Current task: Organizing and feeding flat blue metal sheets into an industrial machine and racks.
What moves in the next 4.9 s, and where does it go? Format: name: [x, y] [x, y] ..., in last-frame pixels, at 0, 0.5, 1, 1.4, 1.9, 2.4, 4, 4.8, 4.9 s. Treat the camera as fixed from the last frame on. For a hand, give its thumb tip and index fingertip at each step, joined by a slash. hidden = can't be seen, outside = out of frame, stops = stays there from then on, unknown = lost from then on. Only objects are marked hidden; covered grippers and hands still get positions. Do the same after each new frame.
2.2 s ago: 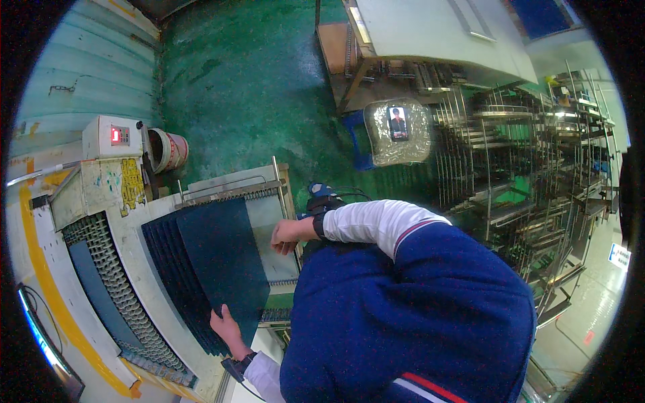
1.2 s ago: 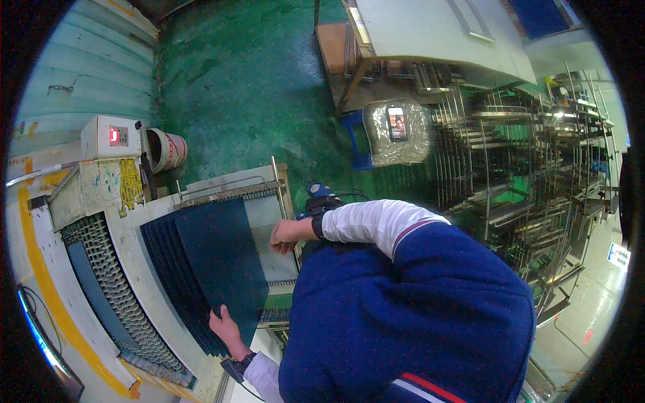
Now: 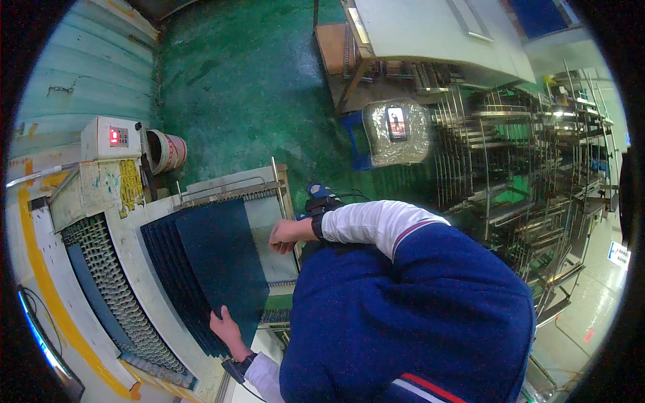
flat blue metal sheet: [226, 265] [226, 266] [215, 272] [182, 296] [169, 298] [144, 336] [113, 313] [112, 298] [111, 298]
left hand: [224, 308]/[219, 305] [224, 308]/[218, 305] [217, 318]/[208, 320] [187, 379]/[174, 374] [177, 381]/[171, 377] [178, 355]/[153, 350] [175, 336]/[152, 324] [165, 334]/[145, 323] [165, 334]/[144, 323]
right hand: [270, 244]/[273, 248] [270, 245]/[274, 249] [265, 245]/[269, 249] [252, 251]/[257, 248] [243, 267]/[235, 267] [203, 289]/[197, 286] [243, 283]/[248, 288] [258, 258]/[262, 263] [258, 258]/[261, 263]

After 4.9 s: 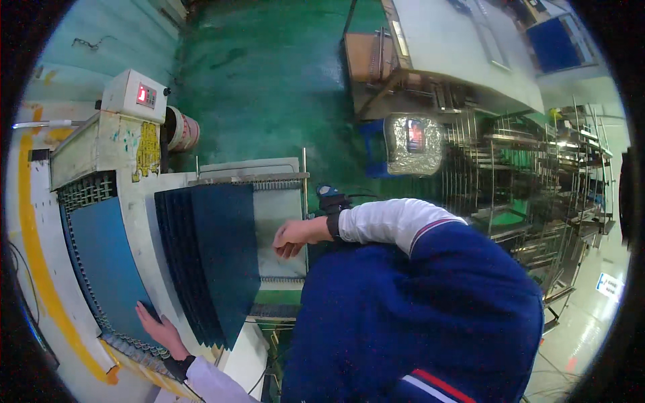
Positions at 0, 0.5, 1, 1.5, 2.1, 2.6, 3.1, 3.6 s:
flat blue metal sheet: [108, 267] [113, 250] stops
left hand: [158, 317]/[137, 303] [219, 303]/[203, 295] [219, 302]/[202, 295] [211, 300]/[198, 296] [224, 301]/[207, 294] [216, 301]/[205, 299] stops
right hand: [275, 246]/[276, 252] [274, 245]/[275, 251] [278, 241]/[279, 247] [285, 235]/[285, 242] [291, 229]/[290, 234] [294, 223]/[292, 228] stops

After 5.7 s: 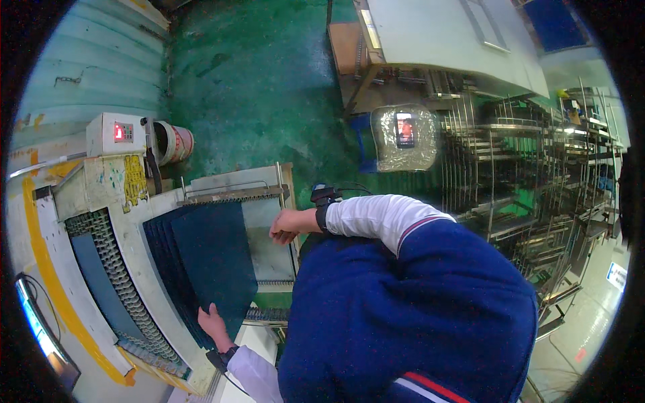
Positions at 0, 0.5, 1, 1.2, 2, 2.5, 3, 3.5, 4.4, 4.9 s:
flat blue metal sheet: [217, 266] [217, 265] [216, 265] [216, 264] [207, 271] [177, 299] [179, 299] [160, 304] [132, 306] [128, 299]
left hand: [212, 305]/[201, 305] [213, 303]/[203, 304] [213, 304]/[203, 302] [211, 303]/[200, 303] [206, 307]/[197, 309] [171, 364]/[160, 362] [167, 355]/[159, 349] [167, 327]/[153, 323] [193, 322]/[167, 311] unknown
right hand: [272, 232]/[272, 237] [272, 234]/[272, 239] [269, 236]/[271, 241] [268, 235]/[268, 241] [264, 240]/[266, 244] [248, 251]/[253, 254] [248, 274]/[244, 274] [209, 289]/[201, 279] [184, 311]/[190, 310] [244, 288]/[250, 289]

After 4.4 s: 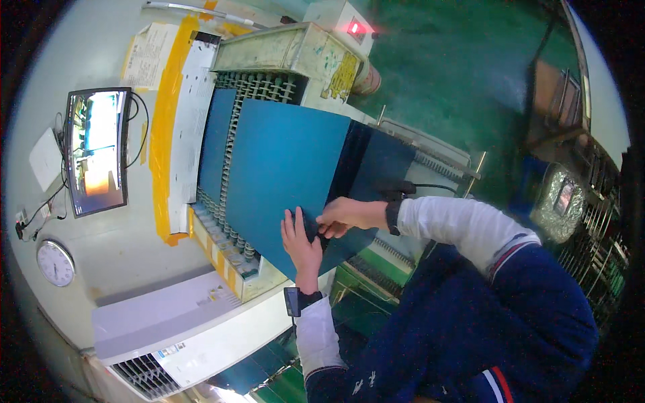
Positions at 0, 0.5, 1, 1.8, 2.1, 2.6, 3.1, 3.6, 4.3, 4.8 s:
flat blue metal sheet: [287, 181] [306, 168] [322, 157] [330, 154] [321, 152] [393, 142] stops
flat blue metal sheet: [383, 176] [383, 176] [383, 176] [383, 176] [383, 176] [383, 176] [383, 176] [383, 198] [381, 194] [378, 195]
right hand: [320, 221]/[322, 224] [388, 238]/[390, 243] [431, 232]/[432, 229] [428, 227]/[427, 226] [428, 230]/[428, 228] [430, 228]/[428, 225] [427, 230]/[428, 228] stops

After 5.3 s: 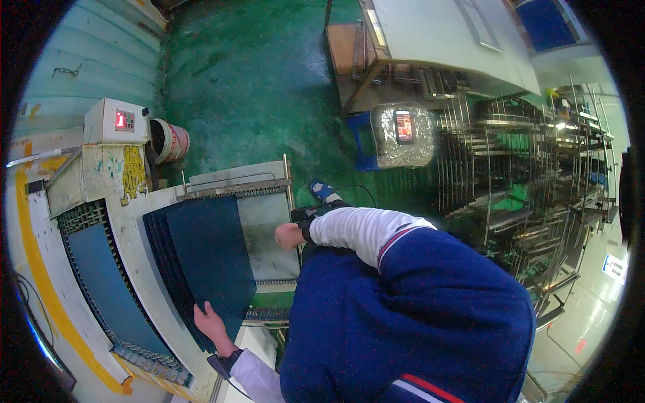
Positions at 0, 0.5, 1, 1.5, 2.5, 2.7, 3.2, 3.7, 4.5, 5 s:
flat blue metal sheet: [213, 262] [212, 263] [213, 265] [212, 262] [213, 262] [212, 261] [212, 262] [213, 262] [192, 269] [179, 304]
left hand: [205, 303]/[196, 303] [204, 303]/[194, 303] [205, 304]/[195, 304] [205, 302]/[194, 303] [206, 304]/[196, 304] [206, 304]/[196, 303] [206, 303]/[196, 303] [207, 304]/[199, 302] [181, 323]/[168, 324] [168, 377]/[162, 373]
right hand: [287, 248]/[284, 248] [287, 246]/[285, 245] [286, 247]/[285, 246] [286, 244]/[285, 243] [286, 248]/[285, 246] [286, 248]/[285, 246] [287, 247]/[286, 248] [290, 248]/[289, 247] [277, 246]/[279, 243] [235, 259]/[232, 253]

